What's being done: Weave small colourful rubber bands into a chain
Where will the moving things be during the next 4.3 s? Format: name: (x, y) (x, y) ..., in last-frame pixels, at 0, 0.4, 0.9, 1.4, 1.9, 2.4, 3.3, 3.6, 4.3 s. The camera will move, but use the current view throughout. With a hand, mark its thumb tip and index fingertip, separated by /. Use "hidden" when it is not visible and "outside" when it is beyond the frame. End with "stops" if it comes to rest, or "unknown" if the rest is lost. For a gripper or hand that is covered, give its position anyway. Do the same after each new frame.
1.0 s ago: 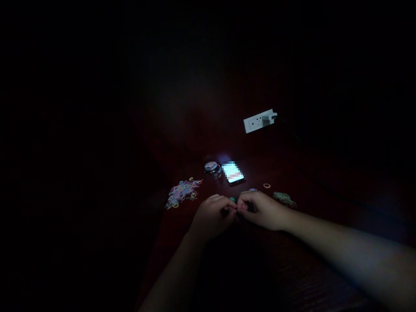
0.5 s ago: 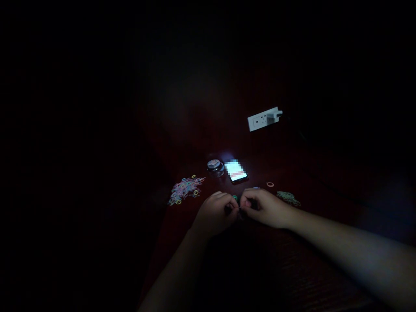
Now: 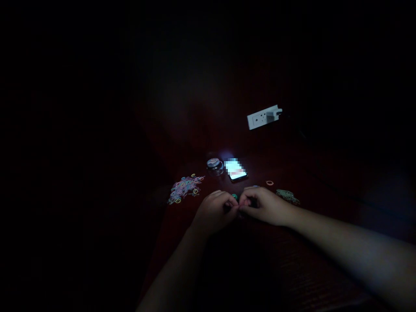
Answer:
small pale purple rubber band: (239, 206) (239, 206) (238, 203) (238, 203) (238, 202) (239, 202) (240, 202) (241, 202) (245, 197)
right hand: (241, 207)/(242, 210) (243, 206)/(243, 209) (243, 203)/(245, 208) (245, 204)/(246, 207) (247, 203)/(246, 205) (248, 202)/(247, 204) (248, 201)/(248, 203) (249, 201)/(248, 203) (250, 195)/(249, 197)

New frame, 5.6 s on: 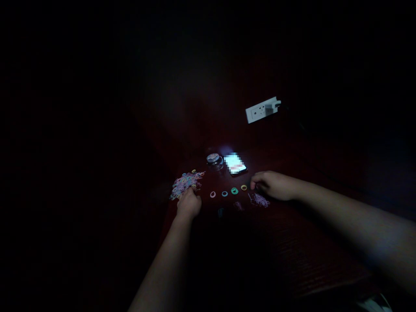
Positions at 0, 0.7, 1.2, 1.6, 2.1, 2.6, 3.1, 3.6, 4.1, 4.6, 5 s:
small pale green rubber band: hidden hidden hidden hidden (201, 188) (228, 187) (243, 195) (243, 197) (243, 195) stops
left hand: (197, 196)/(195, 189) (198, 196)/(198, 189) (199, 195)/(199, 189) (198, 194)/(199, 191) (200, 192)/(203, 190) (225, 187)/(224, 186) (241, 196)/(239, 195) (241, 198)/(238, 196) (244, 200)/(241, 196) (241, 198)/(244, 192) (242, 198)/(245, 191)
right hand: (259, 188)/(252, 191) (256, 192)/(248, 199) (259, 193)/(252, 204) (259, 194)/(256, 203) (255, 193)/(251, 199) (248, 195)/(246, 193) (245, 199)/(245, 198) (246, 197)/(246, 198) (247, 193)/(246, 196) (247, 193)/(248, 196) (248, 194)/(249, 197)

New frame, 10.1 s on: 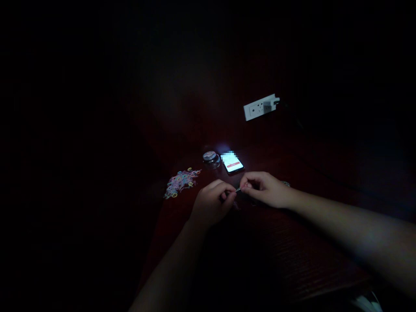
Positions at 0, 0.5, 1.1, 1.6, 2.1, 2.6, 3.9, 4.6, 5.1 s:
small pale green rubber band: (238, 190) (238, 191) (238, 191) (259, 177) (281, 179) hidden hidden hidden hidden
left hand: (234, 194)/(236, 193) (233, 194)/(234, 193) (234, 195)/(235, 196) (219, 190)/(220, 186) (209, 190)/(204, 186) (196, 188)/(196, 184) (195, 192)/(190, 183) (193, 193)/(193, 186) (195, 192)/(196, 189)
right hand: (241, 190)/(243, 192) (241, 190)/(243, 192) (241, 189)/(244, 193) (264, 177)/(267, 179) (283, 179)/(284, 181) (284, 176)/(281, 177) (272, 166)/(272, 168) stops

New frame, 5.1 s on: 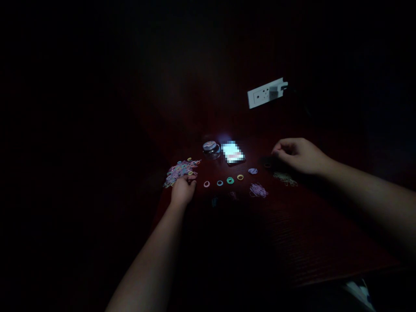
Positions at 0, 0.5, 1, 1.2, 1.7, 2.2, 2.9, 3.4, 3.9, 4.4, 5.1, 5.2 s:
small lilac rubber band: (192, 180) (198, 179) (200, 179) (201, 178) (202, 177) (202, 177) (203, 175) (208, 175) (230, 179) (243, 183) stops
left hand: (195, 181)/(196, 179) (198, 178)/(196, 177) (199, 179)/(197, 177) (199, 179)/(198, 177) (200, 178)/(199, 177) (198, 179)/(200, 176) (199, 175)/(203, 175) (207, 176)/(208, 175) (229, 180)/(229, 179) (241, 184)/(241, 182) stops
right hand: (274, 155)/(275, 157) (274, 156)/(274, 158) (273, 155)/(274, 158) (272, 156)/(274, 158) (271, 157)/(273, 158) (269, 159)/(271, 161) (269, 160)/(271, 162) (265, 164)/(267, 167) (258, 171)/(257, 172) (247, 187)/(247, 186) (250, 184)/(251, 186) (250, 183)/(252, 186)

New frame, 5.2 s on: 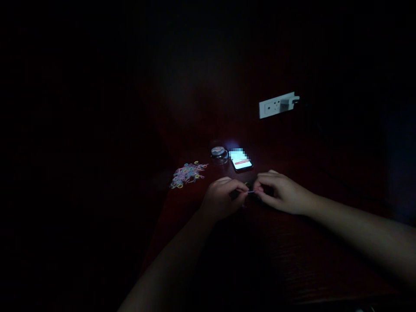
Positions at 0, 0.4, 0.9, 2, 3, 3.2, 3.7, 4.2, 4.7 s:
small lilac rubber band: (251, 192) (251, 193) (251, 194) (252, 197) (252, 195) (253, 194) (264, 192) hidden hidden
right hand: (257, 193)/(258, 196) (257, 193)/(259, 196) (256, 193)/(259, 197) (257, 196)/(259, 200) (258, 195)/(259, 198) (260, 193)/(261, 196) (267, 190)/(267, 193) (266, 192)/(264, 197) (268, 187)/(261, 192)

